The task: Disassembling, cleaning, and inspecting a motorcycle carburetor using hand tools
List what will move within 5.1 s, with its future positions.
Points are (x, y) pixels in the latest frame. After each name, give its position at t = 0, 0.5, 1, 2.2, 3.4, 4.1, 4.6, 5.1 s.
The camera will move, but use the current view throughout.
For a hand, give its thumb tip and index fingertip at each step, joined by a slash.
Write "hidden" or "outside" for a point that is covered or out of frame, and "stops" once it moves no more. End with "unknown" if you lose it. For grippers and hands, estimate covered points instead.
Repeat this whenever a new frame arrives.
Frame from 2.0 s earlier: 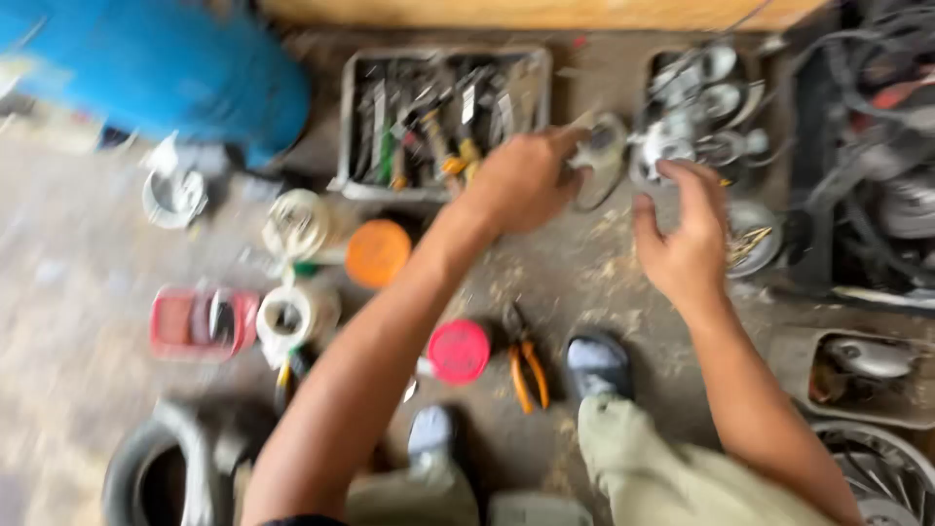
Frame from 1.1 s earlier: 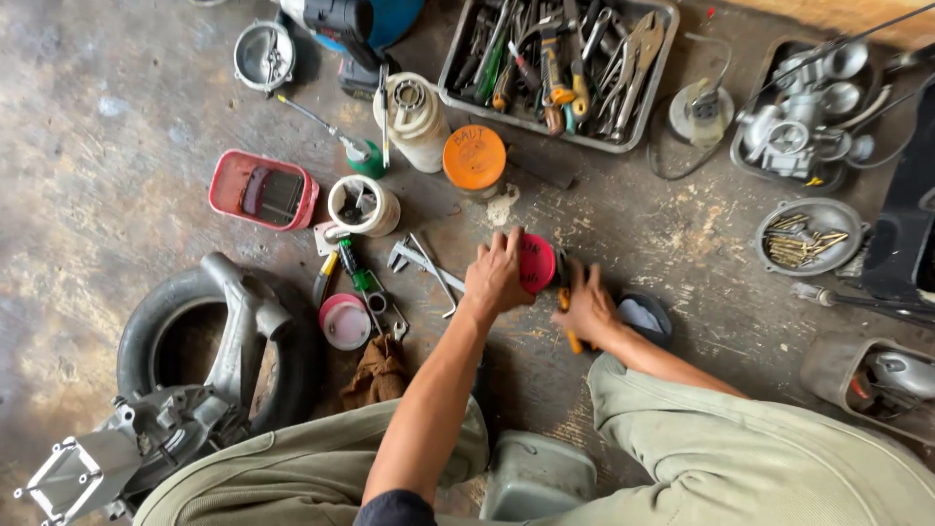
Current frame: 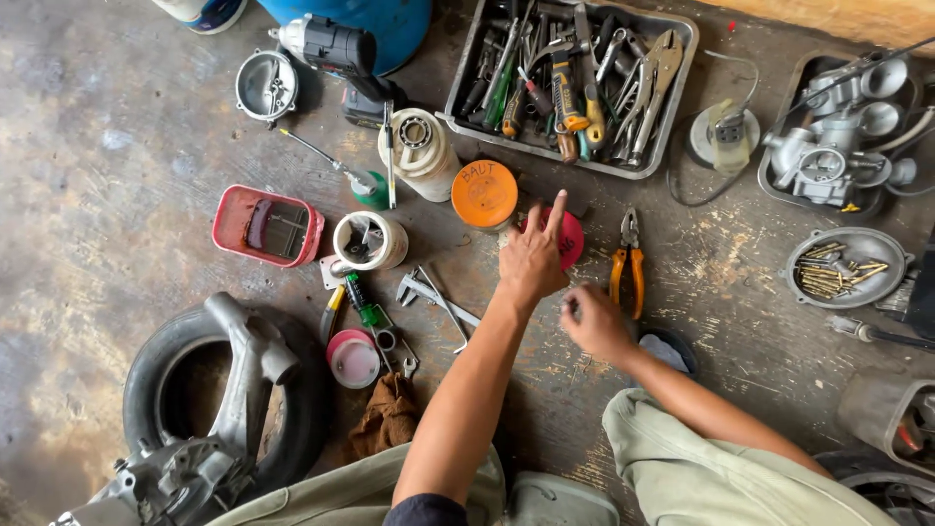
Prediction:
small white parts jar: (370, 241) (370, 241) (376, 233) (458, 249) stops
small metal bolt: hidden (574, 245) (431, 241) (481, 246) (435, 296) hidden hidden hidden
left hand: (557, 280)/(555, 193) (527, 290)/(495, 250) (388, 261)/(336, 200) (447, 243)/(448, 239) (330, 299)/(321, 287) (349, 386)/(345, 387) (339, 371)/(338, 367) (372, 371)/(368, 374)
right hand: (568, 306)/(568, 302) (586, 257)/(579, 239) (433, 248)/(419, 242) (480, 252)/(475, 236) (427, 293)/(417, 287) (340, 356)/(337, 355) (346, 321)/(349, 321) (353, 324)/(365, 326)

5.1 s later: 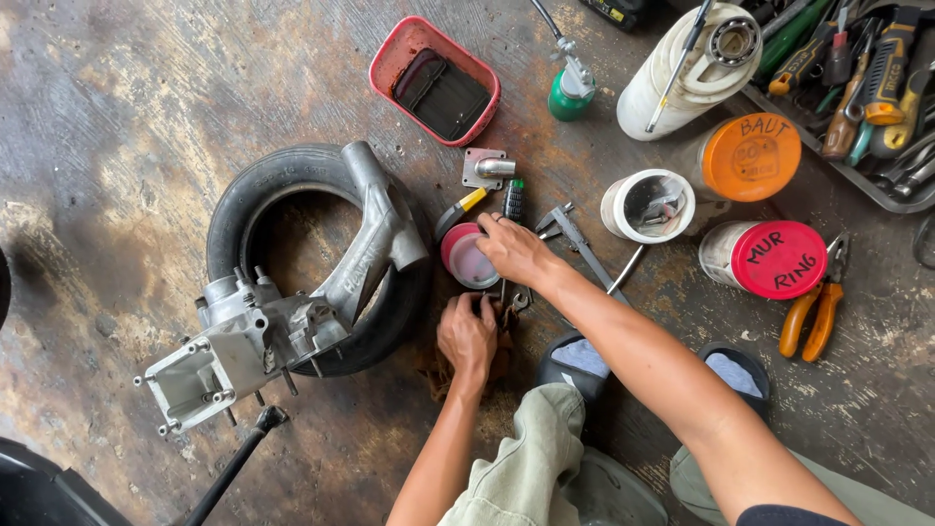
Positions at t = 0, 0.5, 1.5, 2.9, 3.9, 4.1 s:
pink lid marked NEW: (469, 253) (469, 253) (478, 246) (630, 249) (618, 246) (620, 247)
translucent inner lid: (475, 260) (475, 260) (484, 254) (625, 250) (612, 242) (614, 243)
orange lid marked BAUT: (751, 156) (751, 156) (751, 156) (759, 155) outside outside
small metal bolt: hidden hidden (546, 264) hidden (868, 167) (855, 174)
left hand: (485, 300)/(477, 300) (472, 287)/(454, 272) (470, 264)/(452, 266) (608, 242)/(615, 208) (596, 234)/(599, 206) (593, 232)/(598, 206)
right hand: (483, 242)/(492, 248) (497, 250)/(499, 244) (538, 277)/(537, 264) (713, 183)/(811, 145) outside/(892, 92) outside/(891, 118)

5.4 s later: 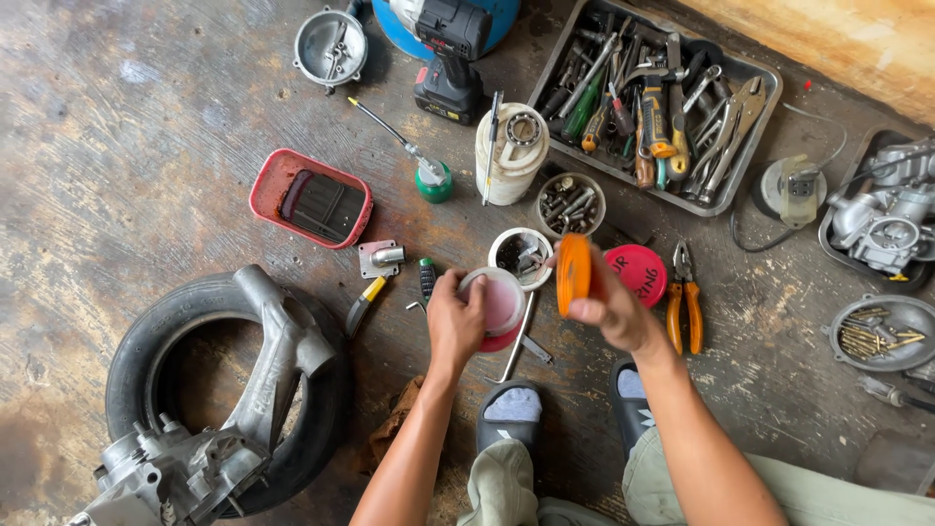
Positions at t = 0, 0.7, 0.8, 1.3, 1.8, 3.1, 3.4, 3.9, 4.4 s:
pink lid marked NEW: (497, 333) (479, 301) (483, 324) (483, 324) (483, 324) (483, 324) (483, 324) (483, 324) (479, 310)
translucent inner lid: (495, 300) (525, 254) (523, 249) (519, 255) (521, 261) (518, 255) (511, 250) (508, 255) (523, 249)
orange lid marked BAUT: (574, 275) (543, 269) (535, 271) (550, 274) (556, 290) (556, 194) (565, 193) stops
left hand: (483, 281)/(476, 280) (487, 249)/(471, 246) (502, 287)/(486, 227) (515, 280)/(510, 225) (531, 286)/(513, 226) (528, 284)/(502, 219) (516, 272)/(492, 220) (511, 270)/(491, 221) (459, 246)/(452, 246)
right hand: (573, 310)/(559, 244) (523, 304)/(548, 245) (517, 304)/(543, 243) (523, 310)/(551, 237) (540, 328)/(551, 250) (531, 220)/(588, 187) (523, 273)/(513, 218) (524, 282)/(521, 235) (526, 283)/(524, 253)

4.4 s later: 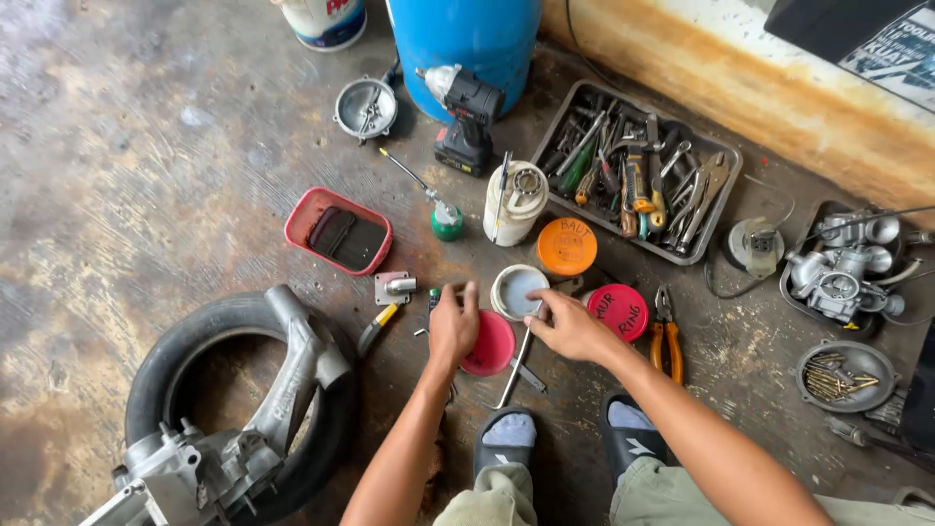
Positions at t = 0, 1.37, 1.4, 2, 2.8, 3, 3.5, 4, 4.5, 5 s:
small white parts jar: (519, 292) (519, 292) (519, 292) (501, 300) (499, 308) (498, 307) (498, 300) (516, 304) stops
pink lid marked NEW: (488, 343) (634, 269) (628, 272) (506, 290) (510, 293) (509, 292) (511, 289) (523, 296) stops
pen: (501, 196) (501, 196) (501, 196) (501, 196) (501, 196) (501, 196) (501, 196) (505, 180) (509, 164) hidden
white lid with ball bearing: (520, 187) (520, 187) (520, 187) (520, 187) (520, 187) (520, 187) (520, 187) (523, 200) (525, 195) (492, 161)
left hand: (472, 286)/(464, 286) (443, 279)/(462, 277) (440, 280)/(456, 278) (515, 332)/(484, 267) (519, 327)/(491, 273) (524, 329)/(492, 273) (496, 326)/(482, 269) (525, 238)/(531, 148) (538, 219)/(521, 164) (515, 168)/(476, 136)
right hand: (531, 324)/(530, 298) (618, 304)/(632, 229) (612, 305)/(625, 231) (518, 322)/(501, 261) (530, 327)/(492, 271) (502, 336)/(496, 263) (510, 321)/(498, 264) (522, 242)/(543, 169) (526, 224)/(528, 175) (532, 195)/(520, 163)

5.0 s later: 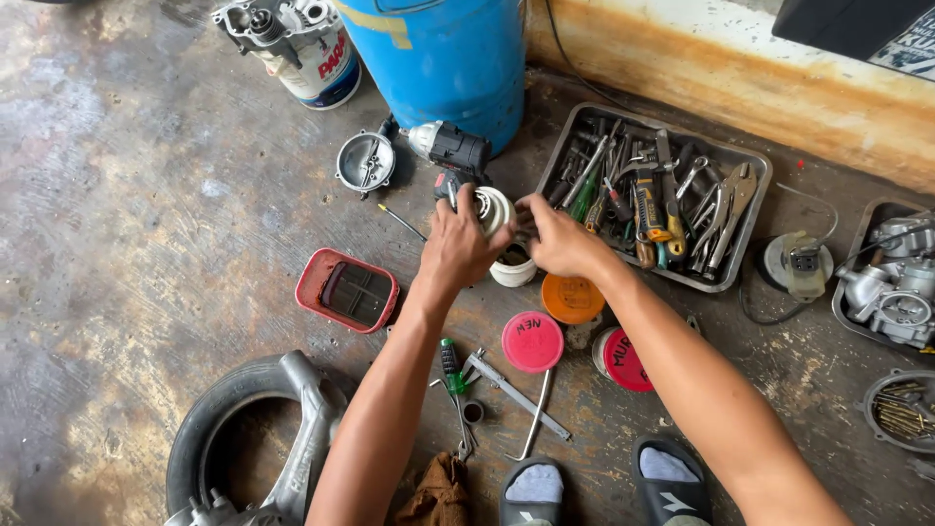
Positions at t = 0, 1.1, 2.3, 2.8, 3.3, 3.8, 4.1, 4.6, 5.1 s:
pen: hidden (497, 207) (343, 326) (170, 472) (92, 450) (251, 509) outside outside outside
white lid with ball bearing: (491, 210) (527, 233) (521, 248) stops
aluminium engine crankcase: (270, 497) (270, 497) (270, 497) (270, 497) (270, 497) outside (296, 525) outside outside
left hand: (513, 220)/(471, 189) (555, 252)/(507, 195) outside/(22, 502) outside outside outside outside outside outside
right hand: (534, 243)/(520, 211) (556, 275)/(545, 209) (366, 464)/(359, 384) outside outside outside outside outside outside

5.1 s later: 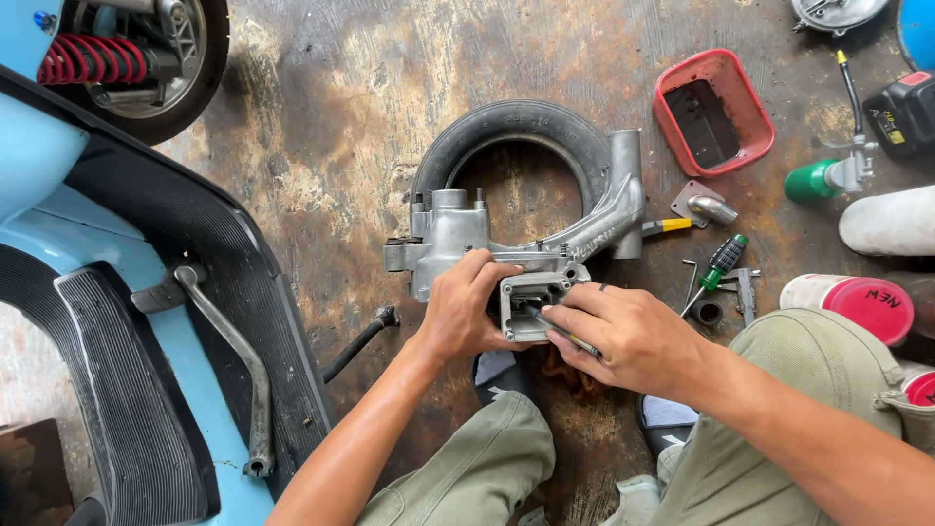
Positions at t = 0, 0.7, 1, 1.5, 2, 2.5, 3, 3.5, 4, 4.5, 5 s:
pen: (567, 335) (575, 333) (569, 335) (572, 330) (584, 329) (583, 333) (579, 325) (564, 319) (570, 313) (568, 316) (558, 320)
right hand: (555, 332)/(551, 320) (559, 329)/(551, 318) (555, 331)/(550, 319) (558, 325)/(552, 314) (562, 321)/(551, 316) (559, 324)/(546, 318) (556, 321)/(548, 310) (541, 317)/(549, 308) (541, 317)/(551, 313) (538, 321)/(550, 315) (529, 325)/(542, 319)

